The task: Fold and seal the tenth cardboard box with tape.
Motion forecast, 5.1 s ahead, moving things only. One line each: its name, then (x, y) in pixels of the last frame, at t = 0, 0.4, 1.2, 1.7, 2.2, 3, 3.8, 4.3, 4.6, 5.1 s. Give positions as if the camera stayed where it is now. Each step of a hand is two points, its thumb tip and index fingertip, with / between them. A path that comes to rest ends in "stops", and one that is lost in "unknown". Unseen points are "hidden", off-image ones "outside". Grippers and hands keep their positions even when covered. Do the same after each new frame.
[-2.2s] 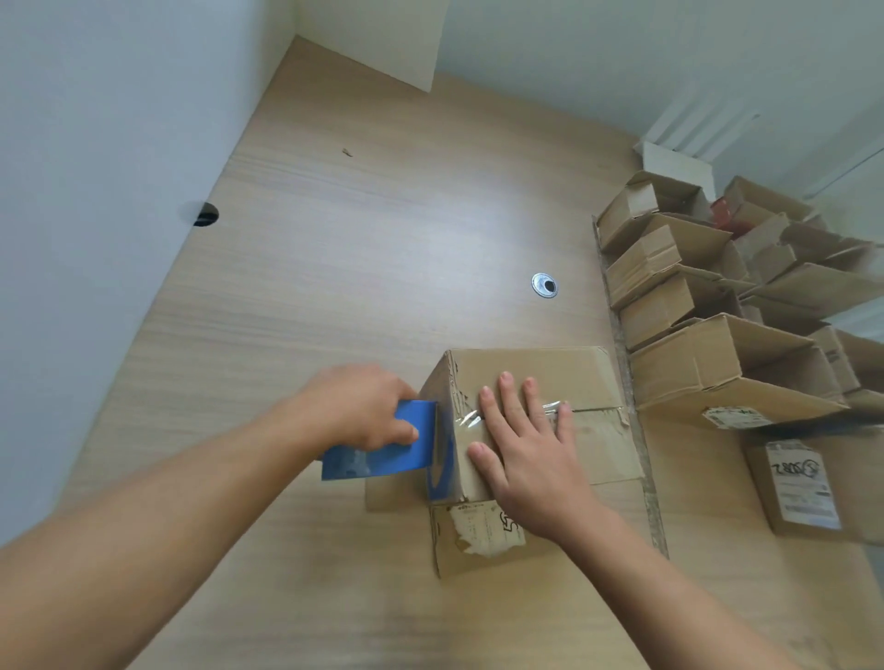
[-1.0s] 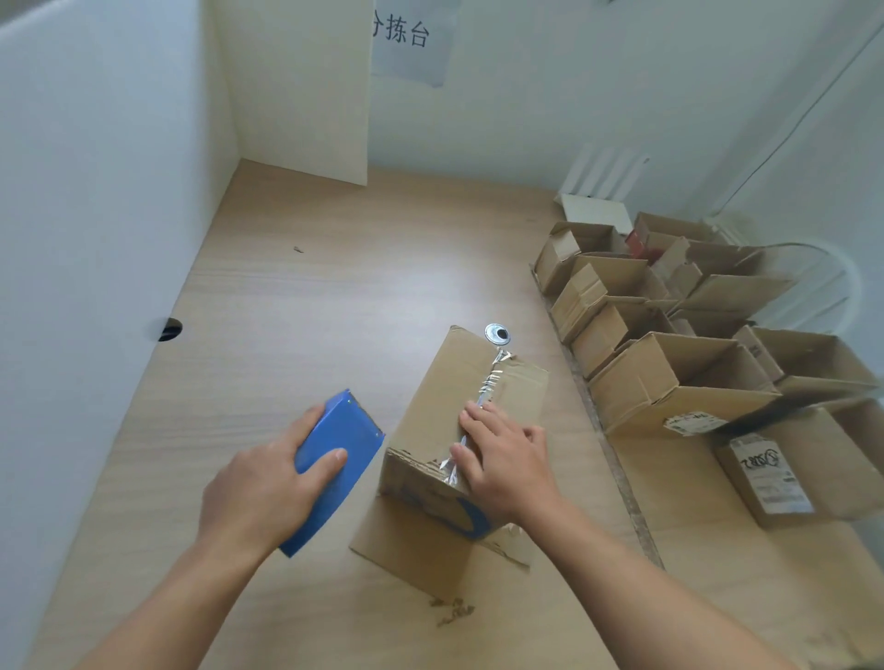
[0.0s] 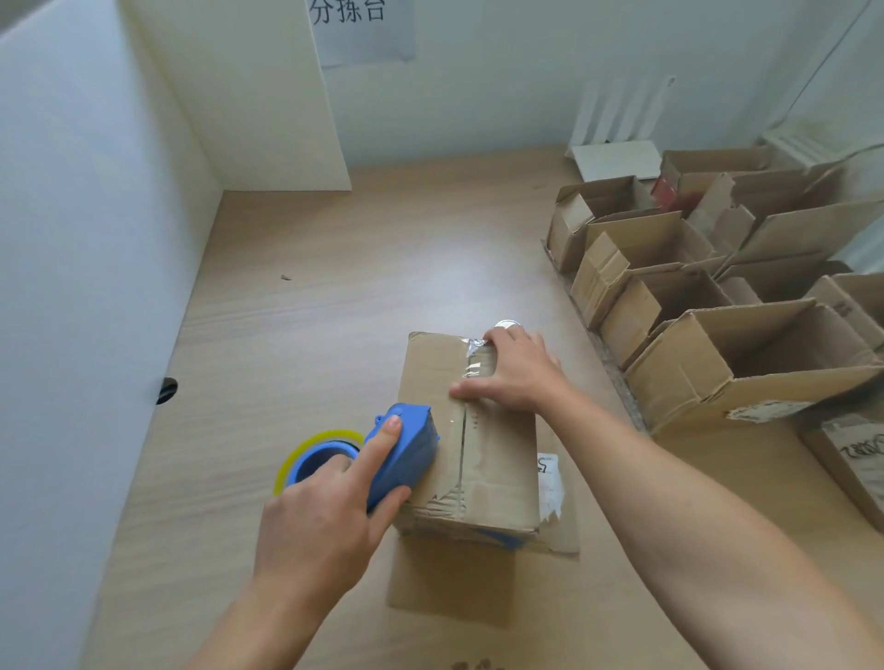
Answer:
brown cardboard box with blue print: (470, 445) (470, 447) (474, 472) (488, 532) (511, 581) stops
blue tape dispenser with yellowish roll: (362, 459) (373, 458) (358, 488) (366, 582) outside outside outside (343, 656) stops
left hand: (402, 501)/(389, 418) (406, 483)/(379, 411) (367, 493)/(348, 421) (390, 630)/(376, 525) outside/(448, 654) outside/(482, 641) outside/(436, 608) (391, 637)/(413, 596) (390, 633)/(411, 592) (386, 640)/(411, 592)
right hand: (449, 391)/(481, 342) (475, 342)/(499, 355) (467, 561)/(466, 475) (511, 608)/(485, 528) (512, 622)/(474, 576) (546, 580)/(506, 605) (606, 563)/(608, 593) (575, 575)/(594, 608) (575, 606)/(585, 611) (567, 610)/(585, 614)

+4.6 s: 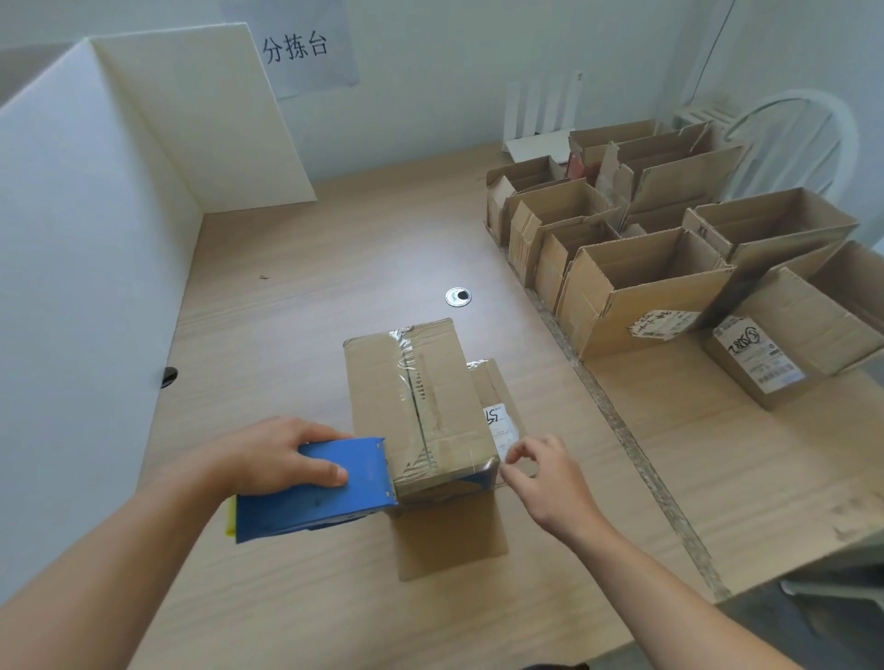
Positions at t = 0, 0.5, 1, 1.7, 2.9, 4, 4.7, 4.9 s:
brown cardboard box with blue print: (423, 421) (423, 421) (423, 421) (406, 410) (381, 414) (393, 400) (414, 401) (416, 403)
blue tape dispenser with yellowish roll: (312, 489) (310, 491) (308, 491) (309, 493) (294, 521) (273, 498) (290, 469) (290, 476)
left hand: (345, 476)/(361, 453) (342, 480)/(361, 453) (342, 481)/(359, 453) (333, 479)/(354, 451) (322, 491)/(325, 447) (273, 471)/(263, 435) (291, 440)/(278, 403) (292, 447)/(278, 410)
right hand: (499, 468)/(505, 468) (493, 472)/(501, 465) (478, 459)/(495, 457) (420, 465)/(405, 435) (393, 472)/(401, 438) (373, 470)/(365, 441) (392, 479)/(387, 406) (397, 472)/(386, 407)

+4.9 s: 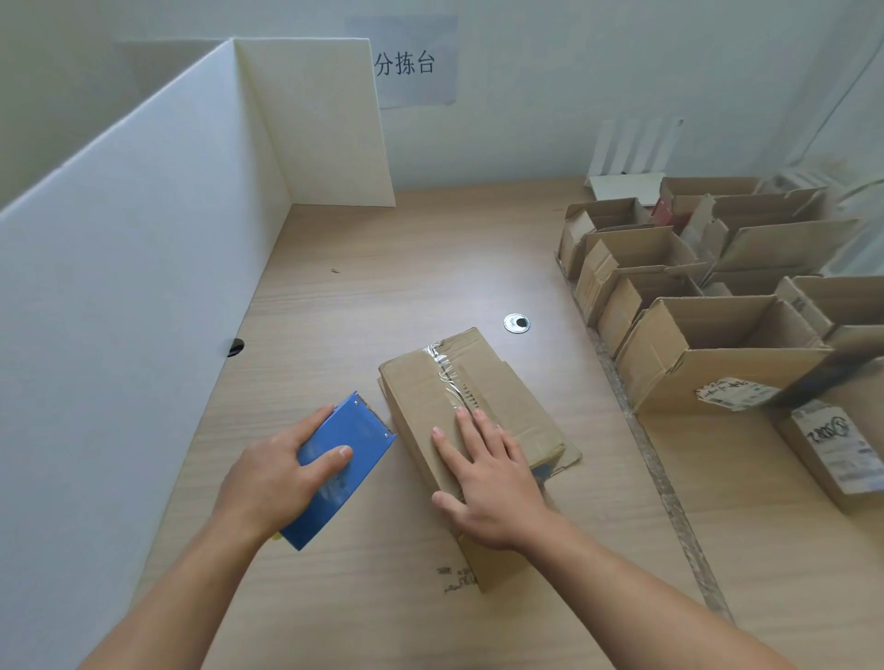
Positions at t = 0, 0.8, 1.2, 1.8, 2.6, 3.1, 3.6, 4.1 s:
brown cardboard box with blue print: (470, 426) (474, 445) (483, 472) (497, 475) (490, 442) (476, 438) (441, 460) (451, 455)
blue tape dispenser with yellowish roll: (336, 470) (343, 502) (335, 503) (341, 497) (333, 460) (349, 455) (350, 462) (356, 462)
left hand: (343, 441)/(335, 403) (350, 472)/(337, 426) (350, 477)/(330, 426) (353, 475)/(336, 421) (340, 456)/(321, 393) (352, 456)/(337, 392) (361, 487)/(349, 420) (370, 512)/(379, 462)
right hand: (436, 489)/(434, 422) (455, 504)/(435, 441) (495, 542)/(446, 468) (454, 515)/(451, 444) (499, 482)/(457, 442) (460, 503)/(433, 441) (464, 515)/(428, 460) (444, 457)/(417, 449)

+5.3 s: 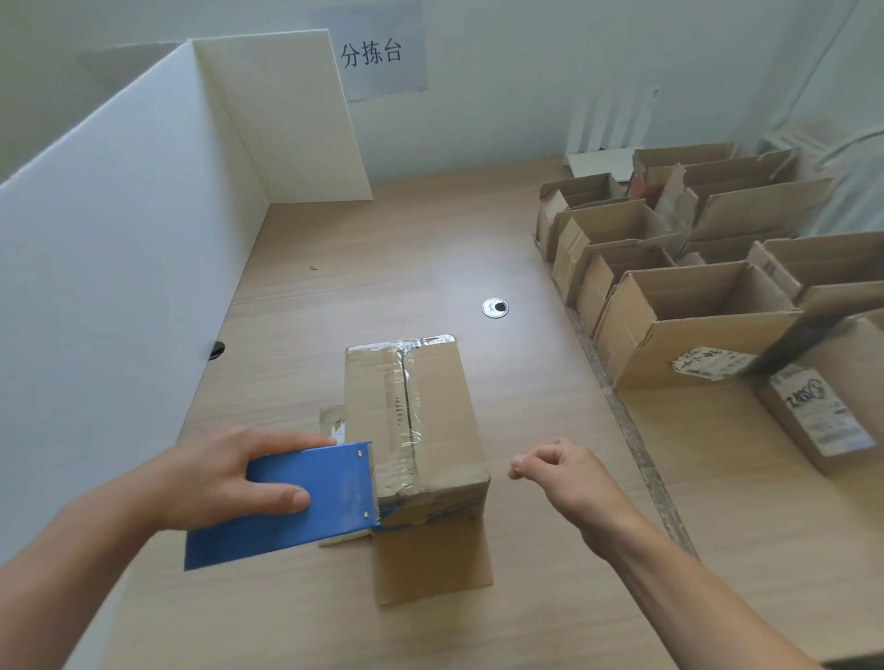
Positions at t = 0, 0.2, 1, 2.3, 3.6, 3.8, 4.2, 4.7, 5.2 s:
brown cardboard box with blue print: (416, 442) (416, 442) (416, 442) (416, 442) (371, 424) (367, 427) (357, 426) stops
blue tape dispenser with yellowish roll: (283, 504) (295, 492) (296, 492) (300, 491) (294, 496) (292, 502) (243, 520) (271, 515) (214, 538)
left hand: (312, 500)/(345, 440) (326, 486)/(352, 444) (329, 483)/(350, 460) (336, 480)/(353, 459) (316, 479)/(344, 452) (307, 487)/(339, 455) (258, 504)/(293, 478) (295, 495)/(314, 477) (238, 521)/(263, 498)
right hand: (511, 459)/(510, 479) (504, 454)/(513, 480) (486, 481)/(498, 502) (470, 475)/(471, 485) (392, 483)/(386, 441) (400, 488)/(390, 441) (395, 481)/(390, 441) stops

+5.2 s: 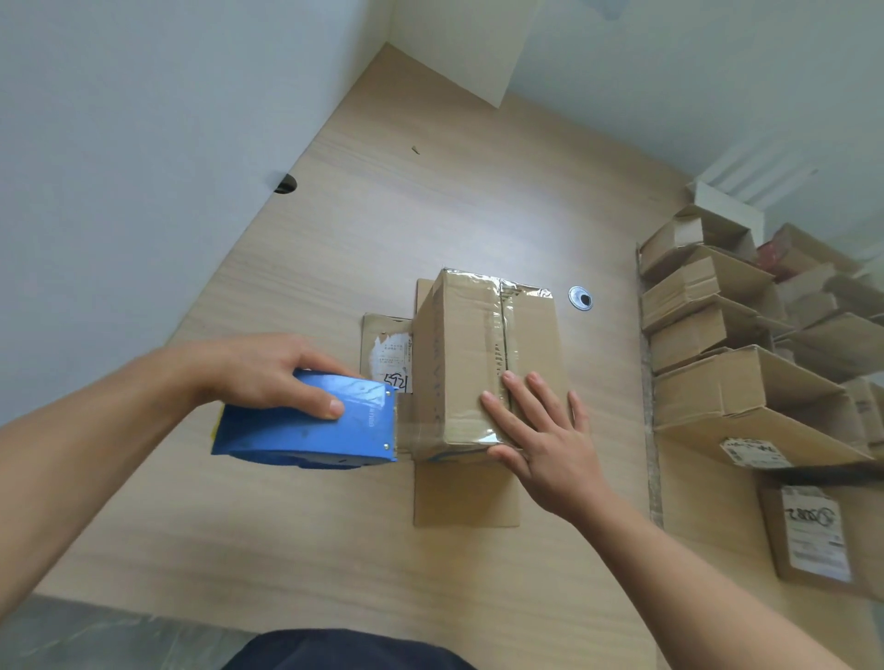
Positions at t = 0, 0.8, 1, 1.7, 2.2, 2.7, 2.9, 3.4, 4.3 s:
brown cardboard box with blue print: (486, 376) (493, 376) (488, 377) (485, 385) (497, 377) (500, 377) (502, 374) (523, 368) (533, 365)
blue tape dispenser with yellowish roll: (307, 421) (399, 436) (383, 456) (282, 379) stops
left hand: (345, 418)/(369, 402) (412, 402)/(400, 400) (403, 412)/(397, 410) (341, 386)/(328, 341) (448, 428)/(451, 367) (436, 431)/(460, 364) (438, 423)/(440, 378) (445, 387)/(441, 378) (458, 367)/(437, 399)
right hand: (491, 436)/(487, 388) (494, 431)/(491, 385) (494, 438)/(489, 389) (482, 438)/(482, 388) (485, 436)/(486, 385) (508, 443)/(504, 397) (505, 438)/(505, 391) (521, 432)/(589, 388) (521, 419)/(576, 398)

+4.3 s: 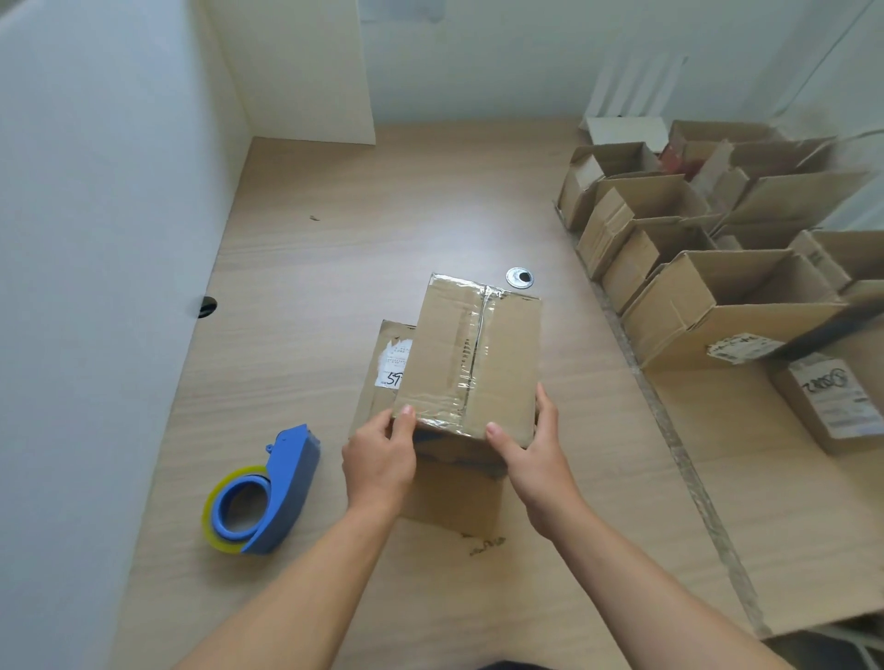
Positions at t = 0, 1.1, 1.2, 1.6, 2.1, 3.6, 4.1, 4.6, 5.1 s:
brown cardboard box with blue print: (467, 376) (474, 436) (476, 434) (491, 454) (487, 453) (475, 391) (464, 381) (431, 432) (431, 414)
left hand: (406, 407)/(394, 448) (429, 419)/(366, 370) (414, 410)/(364, 372) (411, 419)/(415, 400) (415, 416)/(418, 392) (372, 359)/(379, 327) (376, 410)/(373, 354) (352, 418)/(360, 386) (344, 437)/(331, 362)
right hand: (486, 428)/(532, 383) (522, 394)/(535, 346) (538, 392)/(537, 361) (530, 359)/(519, 354) (550, 373)/(544, 378) (584, 394)/(552, 391) (625, 379)/(590, 344) (531, 409)/(543, 350) (497, 368)/(498, 332)

